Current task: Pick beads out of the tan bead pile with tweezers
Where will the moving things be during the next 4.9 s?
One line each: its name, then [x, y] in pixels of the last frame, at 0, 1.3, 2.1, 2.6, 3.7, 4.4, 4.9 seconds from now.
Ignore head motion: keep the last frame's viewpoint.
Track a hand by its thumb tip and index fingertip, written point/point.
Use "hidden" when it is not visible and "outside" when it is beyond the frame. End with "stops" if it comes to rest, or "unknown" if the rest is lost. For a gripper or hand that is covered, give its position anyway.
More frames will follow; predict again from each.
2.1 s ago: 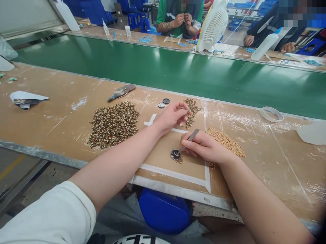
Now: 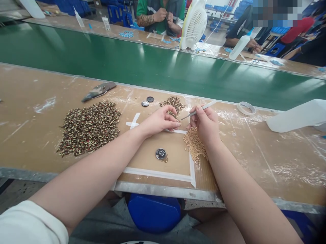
metal tweezers: [198, 110] [196, 112] [199, 110] [197, 111] [204, 108] [205, 109] [202, 110]
left hand: [181, 125]/[175, 115] [181, 128]/[174, 118] [181, 127]/[174, 118] [171, 123]/[172, 118] [182, 117]/[180, 122] stops
right hand: [196, 105]/[192, 112] [193, 108]/[189, 117] [196, 106]/[193, 114] [189, 114]/[191, 116] [195, 108]/[190, 116] [196, 109]/[188, 115] [193, 110]/[186, 115]

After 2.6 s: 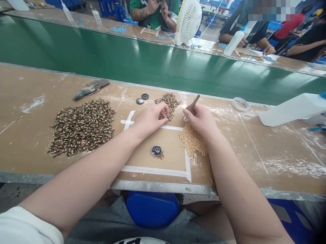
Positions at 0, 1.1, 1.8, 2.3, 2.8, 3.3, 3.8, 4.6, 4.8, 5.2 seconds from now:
metal tweezers: [192, 107] [198, 104] [198, 105] [196, 106] [195, 107] [168, 130] [163, 140] [199, 103] [201, 102] [196, 105]
left hand: [166, 120]/[167, 115] [177, 114]/[175, 119] [176, 112]/[176, 120] [177, 112]/[176, 120] [173, 105]/[177, 118] [114, 111]/[114, 111] [120, 114]/[115, 115] [173, 109]/[168, 112] [173, 111]/[169, 112] [176, 115]/[174, 115]
right hand: [184, 110]/[186, 113] [189, 105]/[185, 112] [190, 105]/[182, 111] [187, 107]/[180, 112] [185, 109]/[180, 116] [162, 140]/[165, 147] [158, 148]/[160, 152] [193, 101]/[187, 108] stops

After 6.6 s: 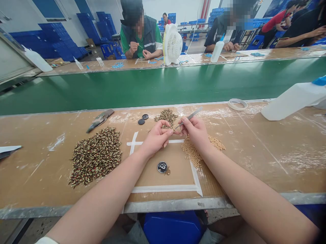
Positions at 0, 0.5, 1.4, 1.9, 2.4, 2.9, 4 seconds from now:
metal tweezers: [187, 119] [187, 120] [193, 115] [187, 123] [190, 119] stops
left hand: [175, 130]/[169, 128] [174, 129]/[166, 129] [171, 134]/[173, 128] [166, 133]/[168, 128] [176, 130]/[180, 137] [176, 130]/[175, 138] [174, 130]/[179, 136]
right hand: [182, 117]/[179, 125] [182, 117]/[179, 125] [185, 116]/[187, 125] [183, 126]/[191, 133] [184, 119]/[180, 125] [182, 121]/[179, 127] [182, 123]/[179, 129]

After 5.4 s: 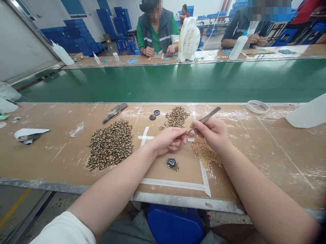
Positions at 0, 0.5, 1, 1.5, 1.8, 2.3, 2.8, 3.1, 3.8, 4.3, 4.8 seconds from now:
metal tweezers: [204, 120] [195, 127] [193, 129] [188, 133] [185, 136] [179, 148] [178, 150] [197, 126] [204, 115] stops
left hand: [189, 129]/[193, 137] [138, 119]/[132, 123] [145, 121]/[141, 125] [171, 114]/[165, 117] [171, 115]/[167, 119] [178, 117]/[180, 114] [182, 119]/[181, 119] [186, 123]/[185, 122] [188, 129]/[186, 126] stops
right hand: [195, 122]/[193, 130] [188, 130]/[186, 138] [185, 133]/[184, 141] [180, 136]/[181, 145] [178, 140]/[180, 148] [173, 157]/[181, 162] [173, 159]/[179, 164] [190, 130]/[188, 137] [197, 114]/[195, 122] stops

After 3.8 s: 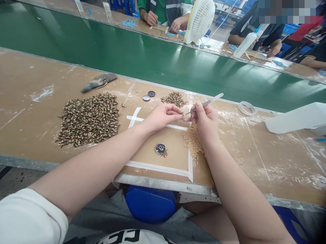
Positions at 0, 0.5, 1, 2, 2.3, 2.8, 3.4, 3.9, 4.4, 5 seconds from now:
metal tweezers: [204, 104] [203, 104] [202, 105] [202, 106] [208, 103] [200, 106] [187, 117] [211, 108] [208, 109] [209, 106]
left hand: [184, 117]/[182, 114] [184, 117]/[182, 114] [183, 117]/[181, 114] [183, 117]/[181, 115] [179, 118]/[179, 116] [145, 86]/[144, 77] [154, 92]/[153, 77] [184, 108]/[186, 117] [185, 109]/[182, 118] [184, 110]/[181, 118]
right hand: [197, 101]/[193, 110] [196, 102]/[192, 110] [196, 102]/[190, 111] [196, 101]/[190, 111] [200, 99]/[195, 108] [191, 109]/[190, 117] [182, 121]/[189, 129] [200, 108]/[191, 110] [196, 109]/[188, 110] [201, 105]/[192, 108]

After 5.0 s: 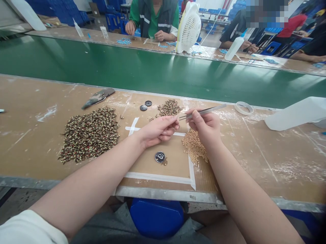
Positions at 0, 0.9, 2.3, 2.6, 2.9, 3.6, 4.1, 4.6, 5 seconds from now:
metal tweezers: [202, 112] [198, 111] [170, 142] [168, 145] [167, 147] [167, 147] [200, 114] [207, 108] [207, 108]
left hand: [179, 117]/[177, 125] [181, 120]/[176, 131] [169, 116]/[171, 107] [168, 110]/[171, 105] [166, 105]/[173, 108] [175, 114]/[179, 116] [178, 118]/[177, 117] [181, 123]/[180, 121] [181, 121]/[181, 122]
right hand: [194, 112]/[186, 115] [192, 111]/[185, 118] [162, 152]/[167, 157] [161, 155]/[163, 160] [159, 156]/[163, 161] [160, 157]/[162, 161] [192, 115]/[187, 124] [201, 106]/[194, 114] [203, 105]/[195, 112]

